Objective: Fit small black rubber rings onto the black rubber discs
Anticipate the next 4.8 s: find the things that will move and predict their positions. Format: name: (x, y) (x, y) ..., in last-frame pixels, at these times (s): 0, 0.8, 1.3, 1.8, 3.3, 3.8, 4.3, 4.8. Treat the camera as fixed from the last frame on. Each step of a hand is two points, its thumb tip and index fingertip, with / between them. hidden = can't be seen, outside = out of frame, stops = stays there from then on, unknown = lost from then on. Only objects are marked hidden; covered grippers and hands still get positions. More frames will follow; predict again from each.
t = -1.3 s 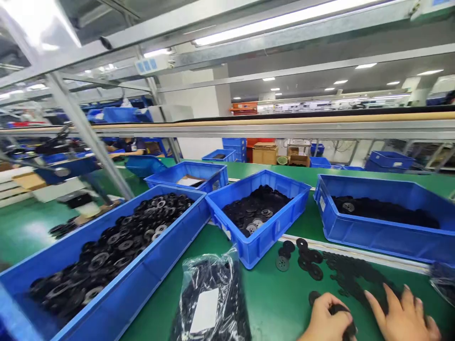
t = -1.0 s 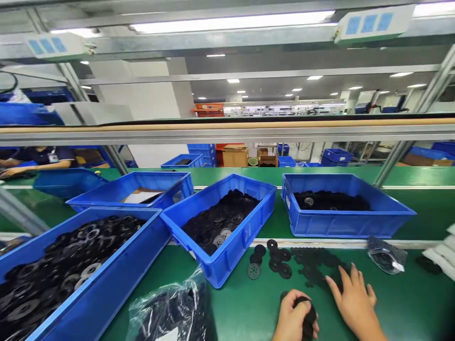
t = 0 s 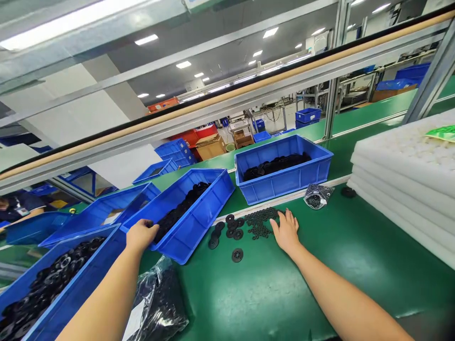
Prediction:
black rubber disc: (213, 242) (217, 242) (219, 241) (237, 240) (225, 241) hidden hidden hidden
black rubber disc: (237, 255) (237, 255) (237, 255) (237, 255) (237, 255) (239, 255) (245, 256) (235, 244)
left hand: (160, 224)/(156, 225) (223, 241)/(215, 230) (219, 244)/(222, 239) (237, 238)/(236, 240) (229, 237)/(225, 239) (242, 256)/(236, 251) (245, 242)/(250, 251) (238, 239)/(241, 238)
right hand: (274, 220)/(280, 213) (282, 236)/(282, 229) (285, 231)/(282, 231) (258, 248)/(257, 249) (258, 240)/(258, 234) (259, 240)/(257, 240) (246, 247)/(242, 247) (255, 239)/(255, 228)

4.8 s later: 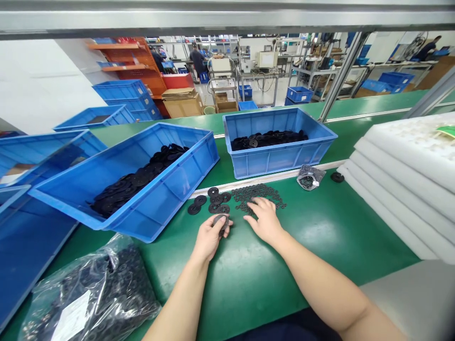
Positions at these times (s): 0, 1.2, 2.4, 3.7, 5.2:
black rubber disc: (224, 210) (219, 233) (230, 234) hidden hidden
black rubber disc: (214, 207) (214, 207) (214, 207) (218, 225) (231, 233)
left hand: (226, 217)/(228, 216) (224, 235)/(217, 227) (237, 223)/(236, 230) (224, 224)/(216, 226) (238, 224)/(235, 229)
right hand: (244, 218)/(245, 206) (250, 220)/(249, 218) (237, 227)/(235, 227) (252, 215)/(250, 216) (239, 226)/(235, 228)

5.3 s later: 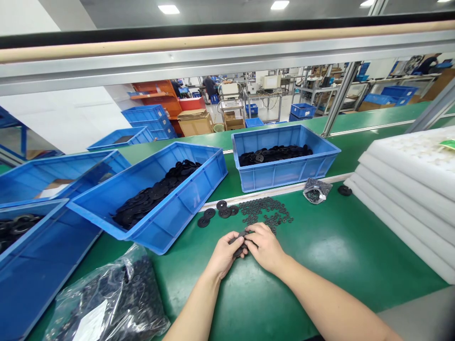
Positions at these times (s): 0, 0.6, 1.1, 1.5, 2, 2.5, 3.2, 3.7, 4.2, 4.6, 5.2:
black rubber disc: (239, 246) (194, 228) hidden hidden hidden hidden hidden hidden hidden hidden hidden
black rubber disc: (203, 222) (203, 222) (202, 219) (211, 223) (225, 229) (240, 243) (239, 239) (206, 224) hidden hidden hidden
black rubber disc: (209, 213) (209, 213) (209, 213) (209, 213) (209, 213) (209, 213) (209, 213) (209, 213) (212, 213) (243, 241) (243, 239)
left hand: (246, 238)/(243, 242) (201, 226)/(194, 222) (205, 234)/(206, 224) (210, 219)/(206, 211) (222, 225)/(223, 230) (241, 232)/(240, 238) (243, 234)/(237, 239) (210, 221)/(204, 215) (213, 215)/(214, 215) (241, 232)/(242, 238) (249, 238)/(242, 243)
right hand: (247, 239)/(242, 241) (255, 235)/(254, 223) (259, 232)/(255, 229) (258, 232)/(255, 232) (255, 231)/(253, 230) (246, 238)/(241, 236) (245, 240)/(240, 234) (253, 238)/(250, 234) (255, 232)/(253, 233) (247, 236)/(243, 234) (247, 239)/(244, 234)

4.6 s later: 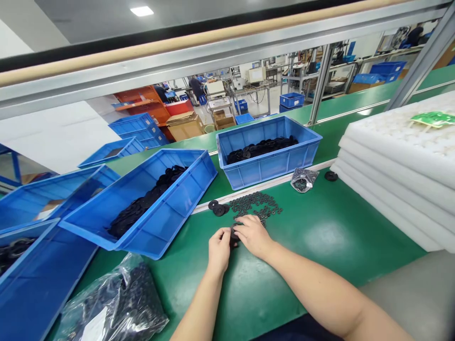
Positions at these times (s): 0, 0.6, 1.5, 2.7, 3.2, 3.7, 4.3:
black rubber disc: (233, 237) (233, 234) (244, 234) hidden (238, 230) hidden hidden
left hand: (229, 228)/(232, 234) (236, 234)/(231, 239) (249, 234)/(248, 231) unknown

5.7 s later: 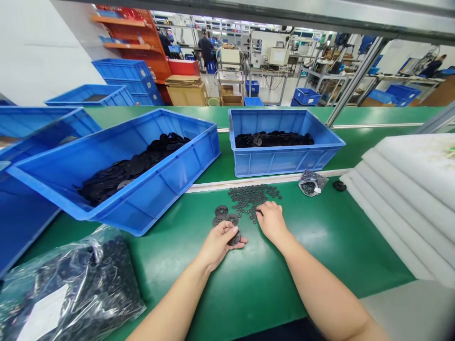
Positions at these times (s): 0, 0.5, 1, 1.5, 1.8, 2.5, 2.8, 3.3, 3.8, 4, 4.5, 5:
black rubber disc: (234, 238) (233, 234) (207, 219) hidden hidden hidden hidden hidden hidden hidden hidden hidden
black rubber disc: (218, 222) (218, 222) (218, 222) (219, 222) (222, 221) (228, 231) (214, 224) hidden hidden hidden hidden hidden
black rubber disc: (232, 220) (232, 220) (232, 220) (232, 220) (232, 220) (232, 220) (232, 220) (231, 225) (228, 225) (231, 225) (231, 227) (209, 218)
left hand: (241, 227)/(234, 229) (234, 222)/(239, 223) (215, 214)/(213, 208) (224, 226)/(220, 217) (218, 216)/(221, 222) (236, 226)/(229, 230) (223, 220)/(218, 221) (234, 233)/(232, 224) (230, 232)/(231, 225) (237, 226)/(237, 230) (240, 227)/(235, 229) (220, 214)/(217, 206)
right hand: (258, 212)/(256, 212) (237, 235)/(234, 235) (254, 220)/(253, 217) (255, 223)/(255, 223) (255, 222)/(255, 223) (241, 231)/(241, 229) (257, 218)/(259, 218) (256, 219)/(254, 220) (245, 226)/(243, 227) (240, 230)/(237, 232) (237, 230)/(235, 226) (246, 224)/(248, 219)

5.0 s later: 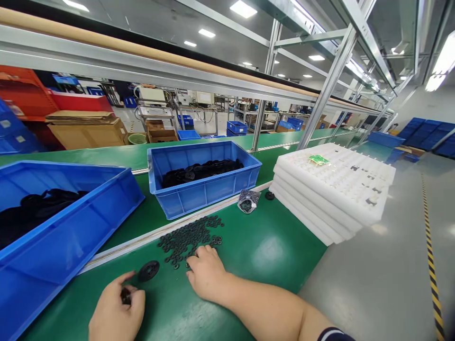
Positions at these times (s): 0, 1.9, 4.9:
black rubber disc: (149, 271) (157, 292) hidden
left hand: (143, 281)/(141, 271) (169, 285)/(167, 286) outside
right hand: (186, 275)/(189, 267) (171, 291)/(169, 286) outside

